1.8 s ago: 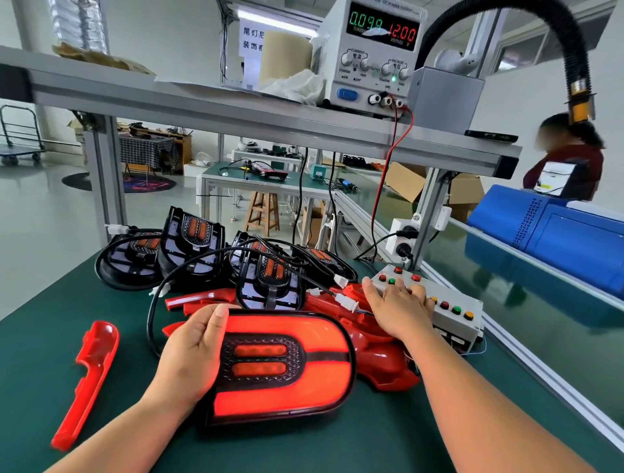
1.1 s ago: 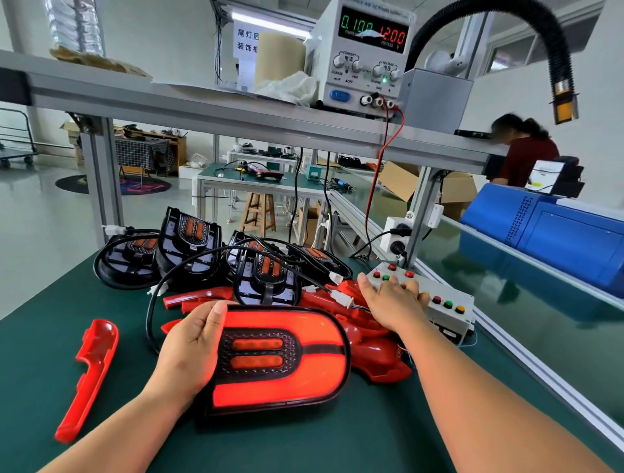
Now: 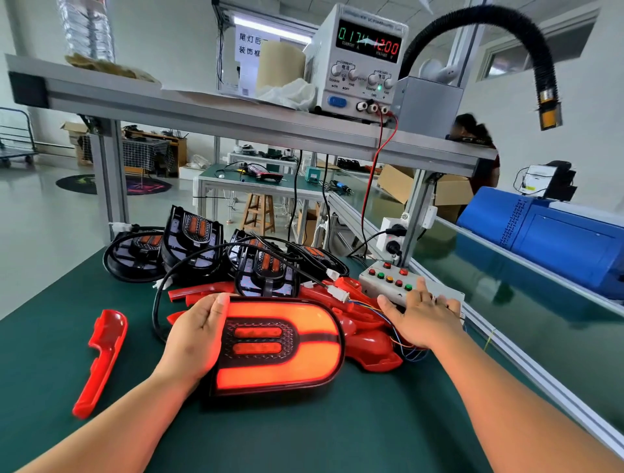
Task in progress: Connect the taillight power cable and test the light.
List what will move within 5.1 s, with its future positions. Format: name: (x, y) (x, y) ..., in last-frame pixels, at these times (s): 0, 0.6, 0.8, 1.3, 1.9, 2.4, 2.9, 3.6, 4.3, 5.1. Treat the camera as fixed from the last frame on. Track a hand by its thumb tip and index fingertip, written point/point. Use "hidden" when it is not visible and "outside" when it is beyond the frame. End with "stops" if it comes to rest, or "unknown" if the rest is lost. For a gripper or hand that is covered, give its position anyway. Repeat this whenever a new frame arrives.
white test connector with colored wires: (341, 295) (341, 295) (341, 295) (341, 295) (341, 295) (341, 295) (341, 295) (341, 295) (341, 295) (336, 271)
left hand: (222, 293)/(234, 314) (223, 291)/(232, 318) (222, 292)/(236, 311) (223, 293)/(233, 316) (224, 293)/(229, 316) (225, 292)/(226, 317) (226, 292)/(227, 320) (228, 293)/(223, 322) (229, 287)/(232, 313) (317, 260)/(324, 228)
right hand: (380, 297)/(407, 289) (378, 297)/(405, 288) (378, 298)/(404, 288) (377, 296)/(404, 285) (360, 292)/(385, 280) (360, 294)/(384, 279) (359, 294)/(384, 279) (345, 281)/(365, 272) (349, 275)/(363, 283) (340, 273)/(347, 278)

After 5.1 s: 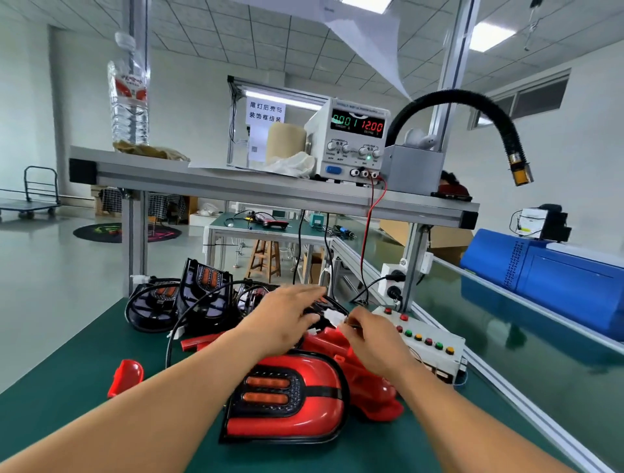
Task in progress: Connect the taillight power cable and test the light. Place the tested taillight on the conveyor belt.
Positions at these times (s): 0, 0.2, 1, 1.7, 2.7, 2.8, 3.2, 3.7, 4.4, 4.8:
red and black taillight with cable: (285, 396) (285, 396) (281, 392) (276, 355) (212, 239) (220, 256) (271, 287) (421, 320) (547, 327) (537, 304)
left hand: (318, 309)/(324, 279) (339, 322)/(345, 306) (251, 183)/(256, 196) (165, 361)/(155, 355) (170, 243)/(204, 245) (177, 257)/(212, 265) (238, 285)/(265, 287) (397, 312)/(416, 326) (532, 300)/(531, 309) (507, 306)/(505, 282)
right hand: (340, 321)/(347, 325) (339, 326)/(347, 330) (280, 367)/(295, 352) (295, 332)/(292, 342) (302, 287)/(313, 279) (314, 272)/(322, 264) (321, 286)/(299, 294) (439, 313)/(413, 304) (582, 332)/(563, 329) (564, 327)/(555, 311)

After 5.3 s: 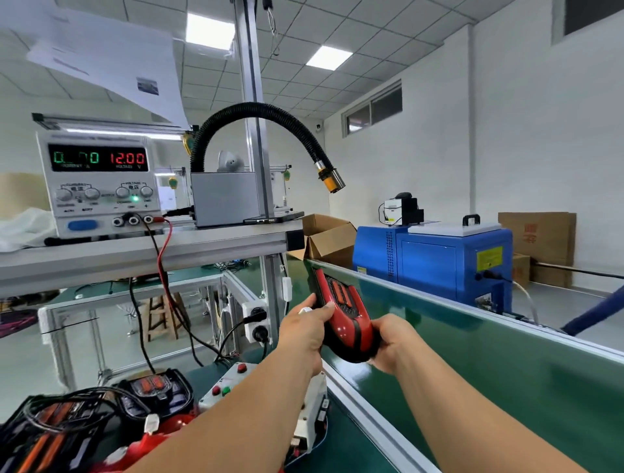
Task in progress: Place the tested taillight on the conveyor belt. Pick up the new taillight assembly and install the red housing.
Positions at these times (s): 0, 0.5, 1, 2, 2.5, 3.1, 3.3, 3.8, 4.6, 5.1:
red and black taillight with cable: (343, 314) (359, 325) (576, 397) outside outside hidden hidden hidden hidden hidden
black taillight assembly with cable: (47, 441) (47, 441) (47, 441) (47, 441) (47, 441) (47, 441) (47, 441) outside (57, 470) outside
left hand: (334, 305)/(316, 293) (328, 322)/(323, 307) (507, 370)/(501, 354) outside (546, 455)/(538, 415) outside/(187, 444) outside/(66, 456) outside outside outside
right hand: (369, 335)/(355, 332) (387, 338)/(376, 328) outside/(620, 404) outside outside (252, 413)/(255, 457) (134, 433)/(132, 471) outside (86, 459)/(104, 427) (109, 465)/(85, 447)

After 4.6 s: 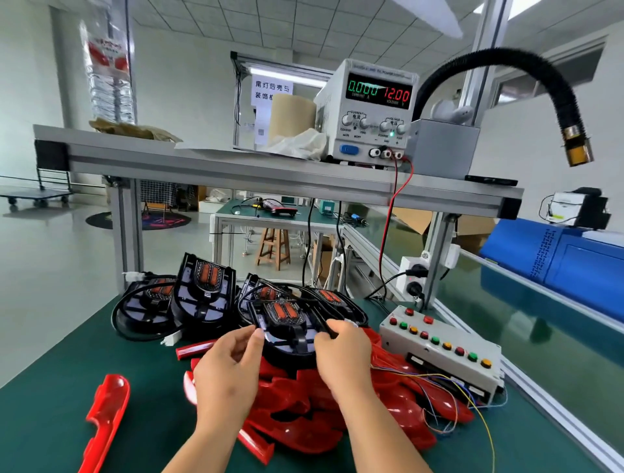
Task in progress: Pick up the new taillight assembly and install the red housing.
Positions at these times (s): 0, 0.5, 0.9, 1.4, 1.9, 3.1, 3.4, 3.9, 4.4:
black taillight assembly with cable: (288, 330) (307, 342) outside outside (294, 463) (280, 471) (284, 470) (274, 447) (261, 426)
curved red housing piece: (103, 421) (103, 421) (103, 421) (103, 421) (95, 450) (319, 425) (319, 424) (282, 409) (278, 393)
left hand: (255, 326)/(254, 326) (209, 318)/(240, 333) (222, 342)/(230, 329) (245, 374)/(257, 367) (134, 416)/(91, 387) (316, 417)/(332, 389) (322, 414)/(333, 366) (242, 392)/(262, 383) (237, 375)/(249, 363)
right hand: (325, 330)/(328, 313) (356, 341)/(347, 321) (332, 415)/(314, 401) (331, 454)/(307, 441) (326, 415)/(307, 403) (327, 386)/(312, 387) (320, 384)/(312, 391) (314, 392)/(307, 378) (309, 396)/(305, 372)

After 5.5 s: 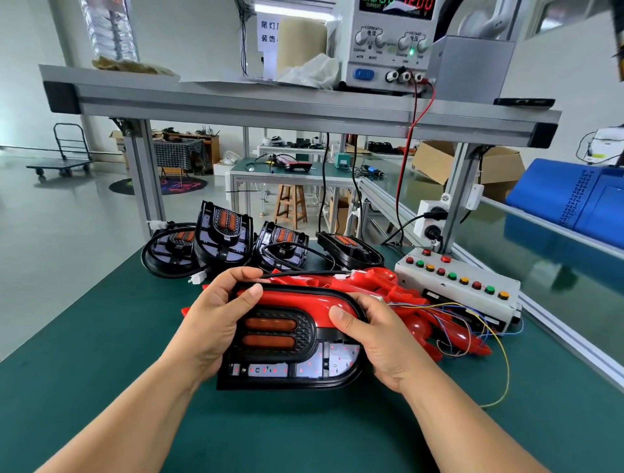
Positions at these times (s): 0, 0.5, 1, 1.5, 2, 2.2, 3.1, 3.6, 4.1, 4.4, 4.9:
black taillight assembly with cable: (290, 337) (289, 332) (273, 296) (258, 288) (256, 289) (255, 287) (278, 303) (277, 296) (304, 278) (305, 285) (312, 283)
curved red housing piece: (300, 301) (297, 297) (279, 260) (261, 252) (260, 254) (259, 254) (287, 272) (284, 264) (310, 248) (313, 254) (320, 253)
curved red housing piece: hidden hidden (370, 324) (363, 323) (368, 312) (397, 290) (296, 323) (282, 314) (301, 295) (298, 290) (315, 301)
left hand: (259, 288)/(260, 276) (248, 280)/(262, 262) (229, 258)/(258, 270) (207, 254)/(248, 268) (205, 254)/(242, 269) (202, 251)/(241, 267) (237, 256)/(261, 275) (231, 255)/(257, 268) (269, 279)/(279, 263) (280, 294)/(265, 279) (292, 309)/(291, 287)
right hand: (330, 311)/(326, 296) (332, 303)/(324, 294) (387, 270)/(380, 284) (387, 360)/(381, 320) (387, 291)/(383, 277) (444, 261)/(442, 262) (345, 287)/(339, 288) (321, 298)/(341, 285) (355, 278)/(323, 278) (384, 270)/(327, 276) (383, 271)/(332, 276)

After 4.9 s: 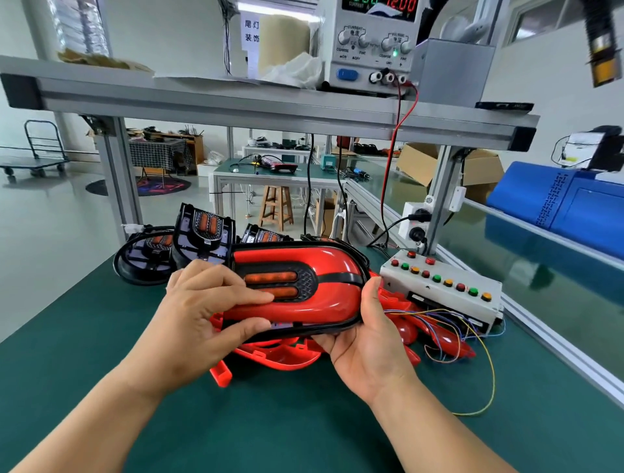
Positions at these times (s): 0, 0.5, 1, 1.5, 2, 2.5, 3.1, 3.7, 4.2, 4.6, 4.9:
black taillight assembly with cable: (295, 289) (300, 289) (303, 286) (301, 289) (304, 281) (297, 285) (301, 276) stops
curved red housing piece: (303, 257) (307, 257) (309, 256) (307, 259) (312, 252) (304, 256) (310, 247) (311, 243) (310, 249) (312, 245) (313, 245)
curved red housing piece: (297, 309) (307, 311) (308, 306) (308, 310) (314, 306) (304, 310) (306, 307) stops
left hand: (273, 319)/(273, 294) (280, 325)/(282, 304) (279, 325)/(290, 297) (285, 321)/(290, 301) (269, 295)/(245, 242) (255, 300)/(260, 260) (259, 302)/(251, 240) (256, 300)/(249, 240) (244, 306)/(249, 249) (248, 303)/(254, 251) (257, 288)/(261, 258)
right hand: (368, 276)/(316, 281) (376, 274)/(321, 282) (378, 273)/(323, 283) (377, 275)/(321, 286) (379, 273)/(329, 279) (359, 275)/(332, 271) (344, 285)/(328, 270) (344, 283)/(329, 268) (354, 283)/(325, 278) (357, 273)/(324, 273) (342, 291)/(334, 269)

